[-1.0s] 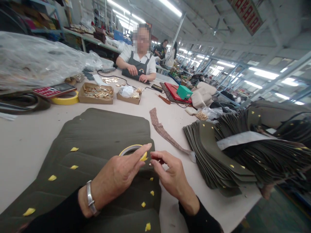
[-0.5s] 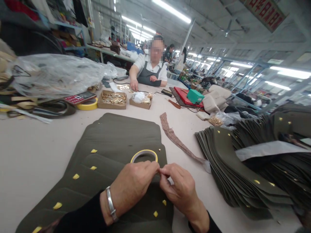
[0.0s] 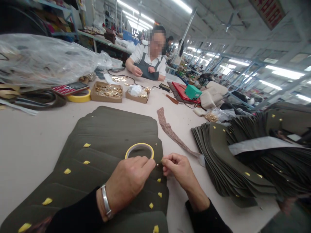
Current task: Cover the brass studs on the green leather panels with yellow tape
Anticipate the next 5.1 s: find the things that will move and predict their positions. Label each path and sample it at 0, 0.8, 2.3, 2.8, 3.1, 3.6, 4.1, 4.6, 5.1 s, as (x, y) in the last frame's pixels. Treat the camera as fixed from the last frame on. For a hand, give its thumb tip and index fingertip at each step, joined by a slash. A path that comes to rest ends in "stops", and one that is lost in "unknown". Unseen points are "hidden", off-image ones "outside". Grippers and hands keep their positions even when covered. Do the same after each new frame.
yellow tape roll: (139, 153) (136, 152) (142, 154) (135, 148) (134, 148) (134, 149) (125, 139) (137, 148) (139, 150)
small yellow tape piece: (162, 161) (158, 165) hidden (154, 175) (154, 175) (154, 175) (154, 175) hidden hidden
small yellow tape piece: hidden hidden hidden (157, 153) (154, 153) (153, 172) stops
left hand: (150, 168)/(149, 174) (143, 165)/(147, 168) (151, 163)/(153, 165) (145, 161)/(147, 164) (142, 161)/(146, 164) (142, 161)/(145, 164) (134, 148)/(137, 150) (146, 156)/(154, 144) (148, 159)/(150, 162)
right hand: (161, 159)/(161, 163) (162, 163)/(161, 158) (160, 164)/(154, 166) (157, 152)/(157, 155) (156, 154)/(153, 156) (160, 150)/(159, 147) (155, 152)/(153, 155) (158, 157)/(154, 153) (158, 161)/(152, 164)

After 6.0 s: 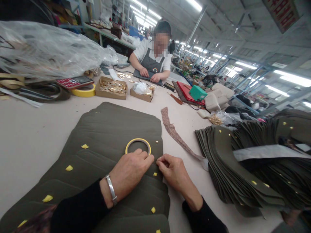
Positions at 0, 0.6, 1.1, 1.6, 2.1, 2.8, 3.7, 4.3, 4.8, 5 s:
yellow tape roll: (138, 149) (136, 143) (128, 136) (143, 148) (141, 147) (135, 144) (126, 136) (133, 148) (126, 155) (130, 153)
small yellow tape piece: (157, 162) (157, 168) (156, 173) (157, 175) (157, 175) (157, 175) (157, 175) (157, 175) hidden hidden
small yellow tape piece: hidden hidden hidden hidden hidden (157, 149) (159, 157) (160, 162) (153, 172) (149, 183)
green leather panel: hidden hidden hidden hidden hidden (118, 162) (118, 164) (118, 170) (112, 180) (108, 189)
left hand: (146, 163)/(148, 166) (143, 155)/(144, 156) (138, 144)/(141, 144) (151, 158)/(159, 144) (151, 159)/(150, 165) (143, 157)/(145, 160) (133, 144)/(137, 146) (140, 158)/(141, 162) (137, 165)/(135, 172) (139, 164)/(139, 170)
right hand: (160, 163)/(157, 166) (160, 164)/(156, 165) (160, 172)/(157, 177) (160, 159)/(155, 156) (157, 157)/(156, 160) (158, 149)/(157, 152) (159, 154)/(157, 157) (167, 165)/(164, 159) (161, 172)/(155, 166) (159, 177)/(152, 175)

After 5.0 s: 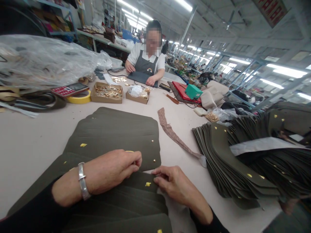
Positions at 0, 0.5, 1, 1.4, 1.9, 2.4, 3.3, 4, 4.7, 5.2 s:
yellow tape roll: (127, 156) (138, 155) (138, 150) (138, 152) (133, 152) (132, 152) (132, 152) (132, 153) (135, 154) (139, 155)
small yellow tape piece: hidden hidden hidden (159, 156) (153, 162) (152, 160) (153, 161) (152, 162) (153, 173) (153, 181)
green leather panel: (115, 149) (115, 149) (115, 149) (115, 149) (115, 149) (115, 149) (115, 149) (111, 153) (112, 163) (112, 164)
left hand: (136, 166)/(136, 172) (146, 164)/(156, 153) (147, 163)/(147, 168) (147, 166)/(148, 171) (141, 164)/(143, 167) (141, 164)/(144, 167) (141, 164)/(143, 168) (140, 164)/(143, 167) (144, 165)/(144, 168) (148, 165)/(156, 153)
right hand: (158, 178)/(151, 176) (155, 166)/(149, 163) (158, 165)/(154, 168) (159, 155)/(160, 159) (156, 162)/(155, 167) (155, 161)/(153, 163) (154, 160)/(156, 165) (157, 164)/(153, 165) (156, 177)/(153, 181) (155, 164)/(151, 165)

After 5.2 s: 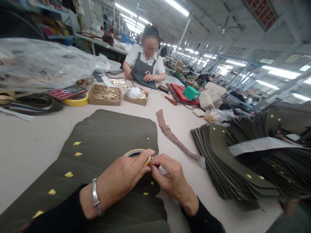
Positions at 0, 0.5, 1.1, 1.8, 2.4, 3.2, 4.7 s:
yellow tape roll: (137, 157) (136, 154) (131, 155) (130, 155) (120, 143) (136, 154) (127, 153)
small yellow tape piece: hidden hidden (151, 159) (151, 159) (148, 174) (145, 180) (145, 180)
green leather panel: hidden hidden (111, 152) (111, 152) (110, 164) (110, 164) hidden
left hand: (146, 167)/(154, 155) (146, 165)/(146, 172) (139, 168)/(143, 172) (139, 167)/(142, 170) (129, 152)/(134, 153) (146, 164)/(152, 154) (137, 163)/(140, 167)
right hand: (154, 166)/(149, 168) (153, 161)/(152, 164) (154, 160)/(153, 164) (155, 162)/(152, 164) (152, 171)/(149, 175) (153, 164)/(147, 164) (154, 158)/(151, 157)

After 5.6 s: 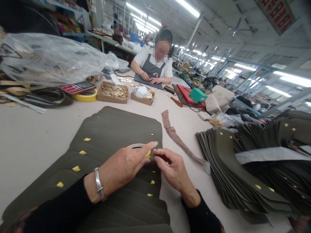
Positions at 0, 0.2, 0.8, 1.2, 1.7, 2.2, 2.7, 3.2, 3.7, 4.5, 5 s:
yellow tape roll: (138, 151) (138, 152) (139, 150) (133, 151) (132, 151) (119, 136) (130, 141) (138, 149) (136, 150) (132, 149) (132, 149)
small yellow tape piece: hidden hidden (155, 152) (154, 151) (154, 151) (152, 149) (151, 170) (151, 170) (151, 170) hidden hidden
left hand: (147, 158)/(156, 146) (146, 161)/(155, 148) (148, 160)/(147, 166) (141, 163)/(144, 166) (141, 163)/(144, 167) (130, 144)/(132, 146) (138, 148)/(142, 144) (146, 157)/(152, 148) (147, 158)/(146, 163) (140, 160)/(143, 163) (141, 160)/(143, 163)
right hand: (157, 158)/(152, 156) (154, 160)/(149, 159) (155, 155)/(155, 158) (156, 151)/(154, 154) (157, 149)/(159, 142) (155, 150)/(153, 152) (155, 159)/(152, 160) (154, 158)/(149, 160) (157, 153)/(154, 155) (153, 160)/(149, 163) (157, 156)/(156, 154)

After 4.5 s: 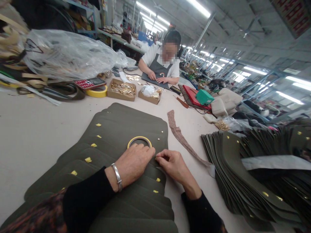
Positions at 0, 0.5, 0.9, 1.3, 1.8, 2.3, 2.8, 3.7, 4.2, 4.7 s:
yellow tape roll: (139, 146) (139, 145) (140, 144) (144, 147) (146, 145) (145, 144) (140, 146) (137, 144) (147, 146) (146, 147)
small yellow tape piece: (156, 157) (157, 158) (156, 157) (156, 162) (157, 169) (157, 169) (157, 169) hidden hidden hidden
small yellow tape piece: hidden hidden hidden hidden hidden (162, 149) (159, 149) (157, 154) (158, 164) (158, 164)
left hand: (147, 156)/(149, 159) (148, 156)/(150, 159) (149, 154)/(151, 158) (153, 154)/(161, 148) (154, 156)/(160, 150) (153, 154)/(153, 158) (148, 157)/(150, 161) (149, 152)/(149, 156) (155, 154)/(163, 142) (156, 155)/(157, 157)
right hand: (159, 158)/(156, 160) (163, 154)/(162, 152) (158, 158)/(155, 162) (160, 162)/(157, 167) (162, 155)/(157, 158) (163, 147)/(162, 150) (161, 148)/(158, 150) (161, 154)/(158, 157) (164, 153)/(159, 150) (163, 156)/(159, 158)

